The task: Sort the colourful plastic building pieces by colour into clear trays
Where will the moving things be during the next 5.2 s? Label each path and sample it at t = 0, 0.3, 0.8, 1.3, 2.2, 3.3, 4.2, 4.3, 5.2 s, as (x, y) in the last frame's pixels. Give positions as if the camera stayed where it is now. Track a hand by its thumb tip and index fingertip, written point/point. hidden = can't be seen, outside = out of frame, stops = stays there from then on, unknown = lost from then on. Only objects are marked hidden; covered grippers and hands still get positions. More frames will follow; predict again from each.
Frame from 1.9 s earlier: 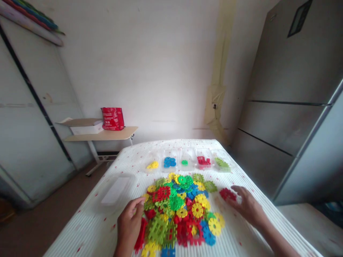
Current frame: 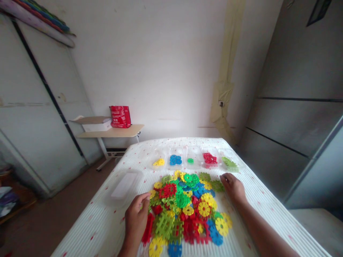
lime green toothed plastic piece: (204, 177) (204, 177) (204, 177) (203, 174) (220, 181) (222, 183) (222, 183) (222, 183) (231, 162)
right hand: (222, 176)/(222, 181) (217, 181)/(219, 179) (217, 179)/(218, 177) (201, 173)/(207, 172) (221, 184)/(222, 174) (221, 186)/(225, 178) (223, 187)/(227, 179) (223, 187)/(226, 179) (230, 162)/(236, 160)

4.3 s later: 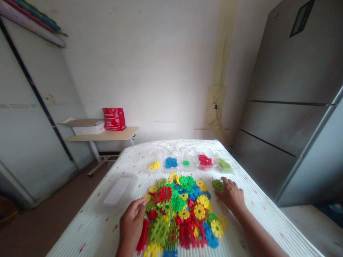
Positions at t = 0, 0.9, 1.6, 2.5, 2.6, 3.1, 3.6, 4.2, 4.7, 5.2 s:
lime green toothed plastic piece: (217, 185) (225, 163) stops
red lattice plastic piece: (163, 194) (163, 194) (163, 194) (168, 193) (167, 193) (169, 182) (166, 185) (172, 190) (176, 197) (178, 198)
left hand: (145, 203)/(147, 201) (145, 202)/(146, 201) (145, 202)/(146, 201) (166, 200)/(168, 193) (165, 200)/(169, 193) (170, 189)/(171, 183) (162, 189)/(164, 182) (166, 192)/(170, 191) (171, 193)/(175, 195) (175, 197)/(176, 198)
right hand: (219, 189)/(221, 180) (225, 163)/(230, 161) (222, 179)/(222, 183) (216, 182)/(217, 188) (216, 182)/(217, 188) (217, 182)/(217, 187) (216, 183)/(218, 188) (198, 190)/(195, 182) (182, 198)/(177, 197) (182, 202)/(177, 197)

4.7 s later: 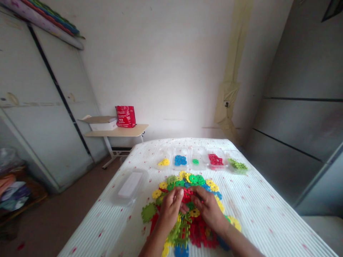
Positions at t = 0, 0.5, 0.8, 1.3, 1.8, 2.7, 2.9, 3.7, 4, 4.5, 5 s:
red lattice plastic piece: (186, 195) (189, 196) (191, 196) (211, 169) (216, 160) stops
lime green lattice plastic piece: (171, 181) (171, 181) (171, 181) (171, 181) (171, 181) (171, 181) (171, 181) (171, 182) (164, 176) (175, 177) (174, 178)
left hand: (182, 190)/(186, 192) (186, 194)/(187, 195) (186, 201)/(185, 195) (184, 196)/(183, 190) (178, 191)/(179, 190) (181, 201)/(180, 196) (183, 205)/(181, 196) (169, 189)/(169, 179) (165, 180)/(162, 171) (172, 183)/(174, 176) (172, 181)/(174, 179)
right hand: (193, 196)/(188, 195) (193, 200)/(188, 195) (195, 197)/(193, 191) (214, 166)/(213, 166) unknown

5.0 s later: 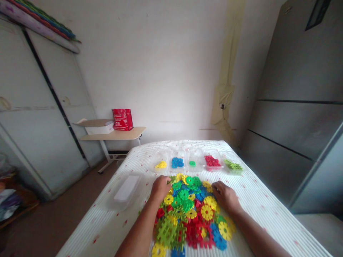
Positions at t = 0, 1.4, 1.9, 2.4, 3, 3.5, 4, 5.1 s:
lime green lattice plastic piece: (170, 181) (195, 194) (194, 195) (194, 198) (194, 206) (190, 200) stops
left hand: (169, 184)/(171, 181) (188, 200)/(188, 190) (187, 201)/(187, 191) (192, 203)/(190, 194) (190, 203)/(190, 203) (187, 198)/(186, 196) (186, 197)/(185, 195) (188, 198)/(187, 197)
right hand: (214, 188)/(212, 191) (201, 198)/(200, 191) (200, 199)/(199, 195) (202, 199)/(199, 196) (200, 210)/(196, 202) (198, 207)/(198, 190) (191, 215)/(195, 190) (195, 209)/(196, 191)

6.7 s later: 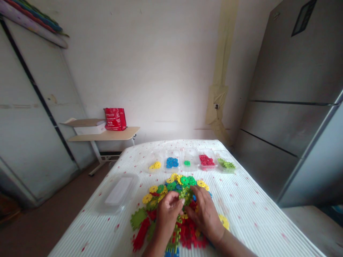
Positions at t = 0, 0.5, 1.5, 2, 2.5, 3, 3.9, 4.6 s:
lime green lattice plastic piece: (185, 196) (186, 196) (223, 161) stops
red toothed plastic piece: (141, 235) (141, 235) (141, 235) (141, 235) (141, 235) (141, 235) (154, 216) (162, 196)
left hand: (184, 199)/(180, 199) (185, 200)/(181, 200) (168, 191)/(167, 189) (156, 194)/(160, 192) (144, 196)/(151, 192) (147, 198)/(153, 195) (146, 224)/(160, 211) (160, 204)/(165, 193)
right hand: (189, 206)/(190, 188) (189, 206)/(189, 188) (219, 154)/(225, 154) (220, 178)/(220, 179) (218, 183)/(218, 186) stops

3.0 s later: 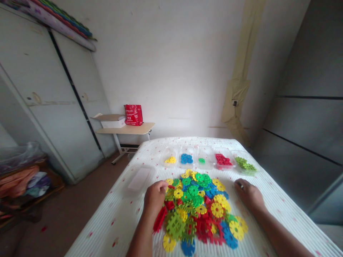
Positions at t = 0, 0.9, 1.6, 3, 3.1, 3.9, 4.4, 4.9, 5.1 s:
red toothed plastic piece: (160, 219) (171, 206) (180, 188) (195, 189) (195, 189) (197, 191) (208, 187) (209, 190) (207, 192)
left hand: (164, 189)/(169, 187) (163, 212)/(176, 202) (177, 196)/(182, 186) (195, 190)/(192, 185) (195, 189)/(192, 185) (195, 185)/(191, 185) (194, 186)/(190, 188) (199, 192)/(198, 193) (200, 193)/(200, 194)
right hand: (236, 184)/(235, 187) (236, 185)/(235, 187) (236, 184)/(235, 187) (229, 184)/(228, 186) (219, 187)/(218, 187) (201, 202)/(200, 189) (209, 193)/(208, 191) (209, 197)/(207, 193) (210, 199)/(204, 188)

